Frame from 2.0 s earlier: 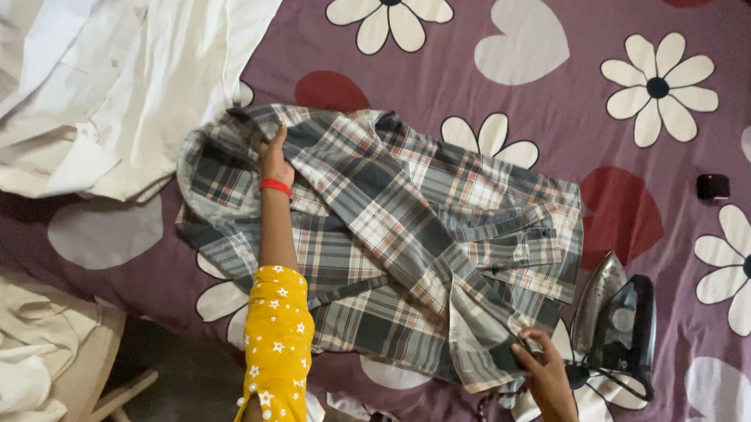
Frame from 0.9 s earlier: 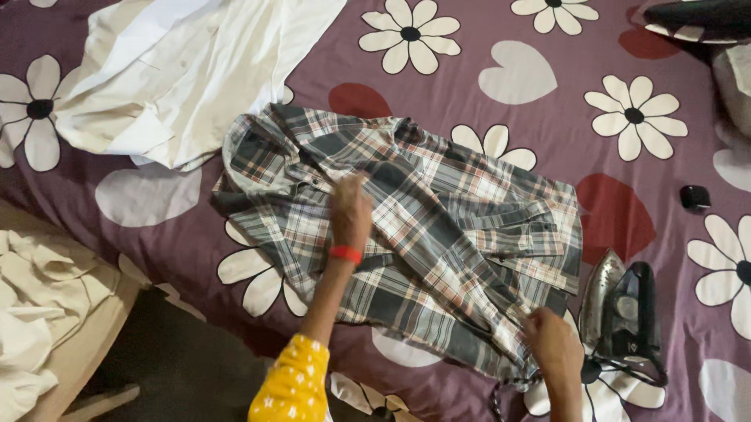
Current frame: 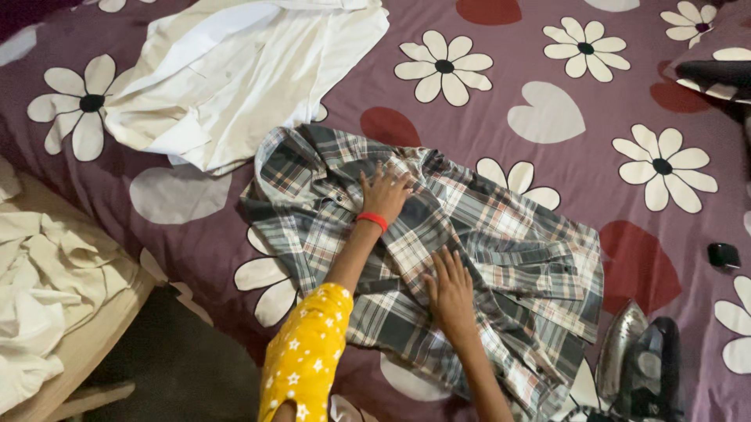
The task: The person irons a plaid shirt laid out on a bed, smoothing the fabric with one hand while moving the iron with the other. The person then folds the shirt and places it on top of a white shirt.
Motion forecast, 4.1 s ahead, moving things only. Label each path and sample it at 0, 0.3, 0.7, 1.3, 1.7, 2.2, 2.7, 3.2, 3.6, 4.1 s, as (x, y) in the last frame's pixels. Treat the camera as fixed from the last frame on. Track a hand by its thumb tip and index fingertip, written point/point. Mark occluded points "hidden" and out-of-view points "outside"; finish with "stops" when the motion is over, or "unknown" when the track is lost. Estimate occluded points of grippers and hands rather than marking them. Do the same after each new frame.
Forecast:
black and silver clothes iron: (640, 363) (640, 363) (640, 363) (640, 363) (653, 377) (454, 262) (387, 196) (387, 180) (391, 180) (362, 202)
left hand: (410, 192)/(409, 175) (417, 182)/(409, 163) (422, 195)/(410, 169) (512, 394)/(528, 368) (504, 359)/(512, 346) (395, 237)/(357, 187) stops
right hand: (427, 276)/(436, 254) (417, 285)/(424, 257) (463, 350)/(474, 320) (628, 350)/(659, 350) (629, 325)/(664, 315) (471, 232)/(471, 198) (406, 178)/(403, 149) (408, 162)/(411, 135) (415, 159)/(425, 135) (386, 190)/(379, 162)

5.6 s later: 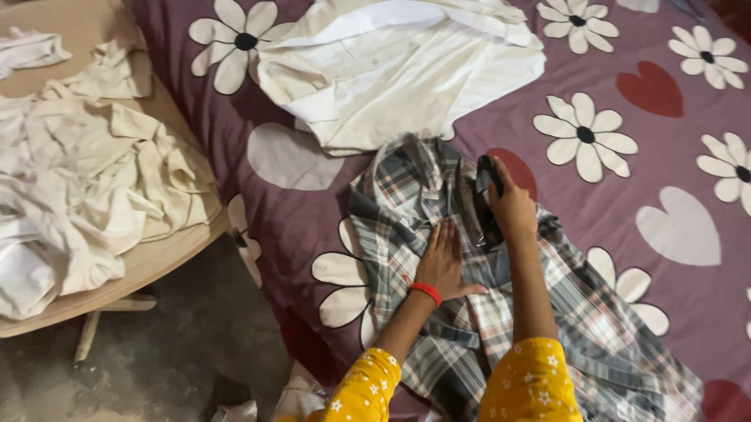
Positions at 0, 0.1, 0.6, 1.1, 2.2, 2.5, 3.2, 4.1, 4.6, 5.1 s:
black and silver clothes iron: (483, 202) (480, 195) (463, 206) (462, 205) (513, 370) outside hidden (518, 344) (528, 328) (524, 316)
left hand: (485, 292)/(453, 228) (484, 294)/(455, 229) (477, 283)/(459, 264) (458, 254)/(453, 235) (468, 207)/(476, 184) (471, 208)/(480, 184) (490, 215)/(488, 180) outside outside outside
right hand: (489, 186)/(498, 158) (488, 179)/(498, 152) (470, 192)/(474, 161) (469, 188)/(472, 159) (527, 362)/(557, 340) outside/(593, 407) outside (529, 330)/(541, 335) (541, 316)/(555, 324) (537, 304)/(551, 313)

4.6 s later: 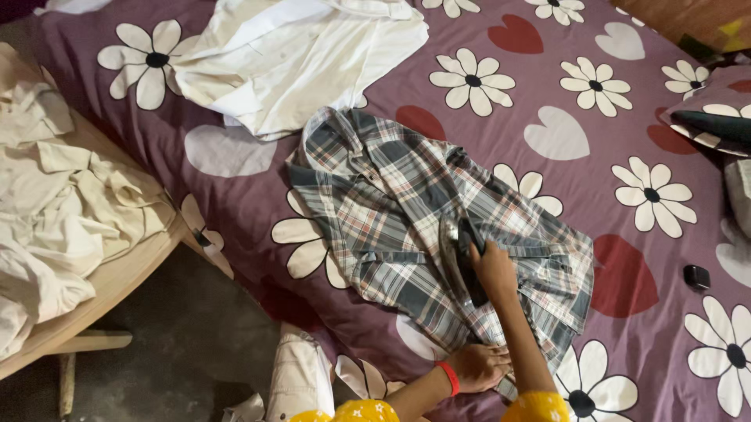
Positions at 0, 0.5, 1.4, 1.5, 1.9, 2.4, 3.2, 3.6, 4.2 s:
black and silver clothes iron: (465, 258) (459, 249) (427, 241) (423, 232) (435, 264) (429, 259) (405, 212) (438, 215) (422, 209)
left hand: (504, 377)/(512, 367) (503, 381)/(509, 375) (500, 390)/(503, 378) (498, 387)/(503, 377) (496, 369)/(503, 360) (489, 378)/(493, 367) (466, 344)/(469, 336) (455, 336)/(456, 329) (395, 197)/(380, 169)
right hand: (471, 244)/(484, 249) (466, 236)/(479, 241) (428, 229)/(439, 233) (425, 219)/(436, 223) (438, 252)/(451, 256) (431, 242)/(446, 249) (405, 196)/(421, 205) (440, 199)/(452, 205) (424, 197)/(425, 166)

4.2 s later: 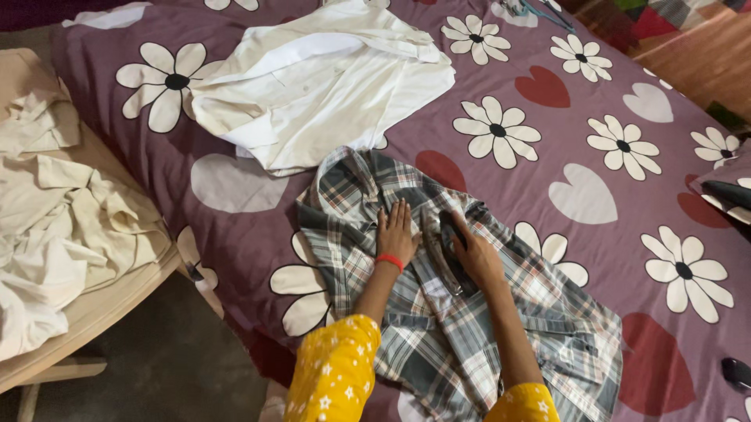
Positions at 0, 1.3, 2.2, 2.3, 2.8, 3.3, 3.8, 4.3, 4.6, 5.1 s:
black and silver clothes iron: (448, 251) (448, 226) (423, 219) (416, 215) (409, 193) (441, 246) (499, 380) outside outside (547, 421)
left hand: (419, 233)/(406, 204) (407, 223)/(391, 194) (407, 224)/(390, 203) (406, 226)/(389, 205) (408, 231)/(391, 207) (403, 215)/(389, 196) (405, 219)/(392, 201) (407, 222)/(392, 202) (487, 317)/(486, 281) (512, 381)/(522, 354)
right hand: (451, 239)/(455, 208) (457, 207)/(470, 188) (422, 209)/(416, 181) (419, 202)/(412, 173) (412, 177)/(418, 153) (446, 231)/(461, 206) (512, 370)/(539, 350) outside outside/(597, 409) (566, 412)/(594, 392)

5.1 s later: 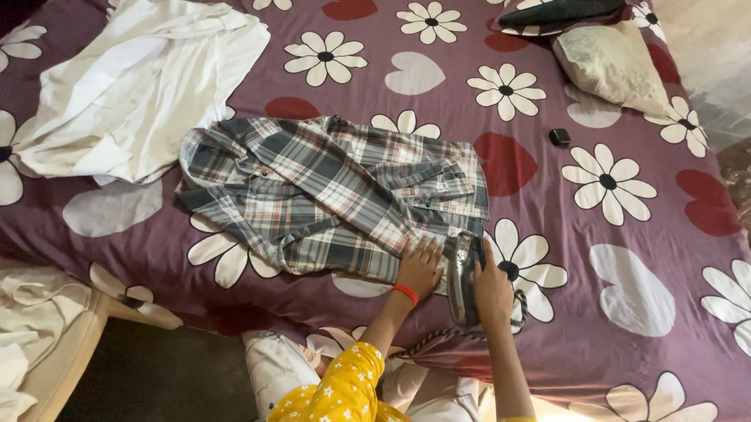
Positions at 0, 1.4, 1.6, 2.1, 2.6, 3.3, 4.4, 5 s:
black and silver clothes iron: (467, 278) (503, 268) (481, 259) (457, 255) (453, 258) (498, 285) (624, 132) (548, 187)
left hand: (442, 268)/(440, 244) (462, 263)/(461, 257) (471, 280)/(469, 260) (430, 231)/(428, 217) (415, 242)/(413, 220) (411, 239)/(411, 218) (542, 237)/(534, 230) (521, 262)/(519, 242)
right hand: (476, 263)/(488, 238) (511, 256)/(520, 227) (486, 247)/(488, 218) (459, 244)/(465, 238) (453, 244)/(464, 243) (501, 266)/(512, 265) (617, 148)/(629, 144) (541, 210)/(552, 207)

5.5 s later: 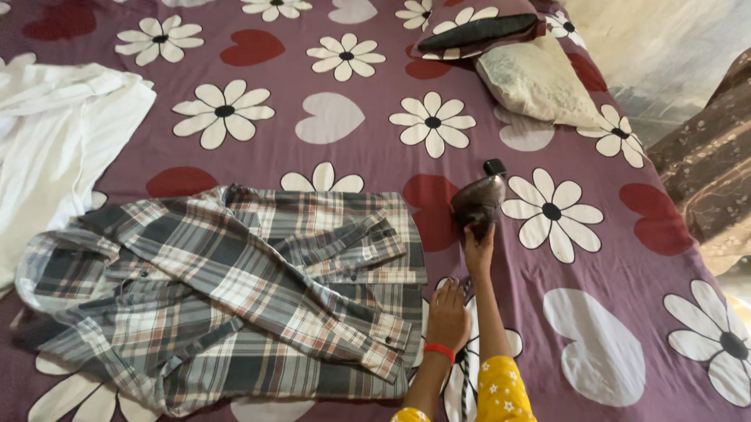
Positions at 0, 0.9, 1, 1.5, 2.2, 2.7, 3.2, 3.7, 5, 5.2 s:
black and silver clothes iron: (479, 205) (483, 202) (483, 205) (475, 173) stops
left hand: (464, 304)/(459, 284) (460, 311)/(457, 292) (461, 313)/(458, 294) (377, 271)/(378, 258) (275, 255)/(266, 230) (238, 284)/(243, 262) (181, 314)/(198, 278) (146, 297)/(170, 253) (281, 273)/(297, 230) (358, 235)/(373, 195)
right hand: (467, 224)/(485, 211) (469, 230)/(489, 218) (468, 238)/(496, 223) (395, 257)/(420, 230) (262, 259)/(261, 232) (228, 299)/(243, 256) (163, 297)/(184, 258) (140, 329)/(171, 266) (280, 271)/(302, 218) (394, 229)/(415, 200)

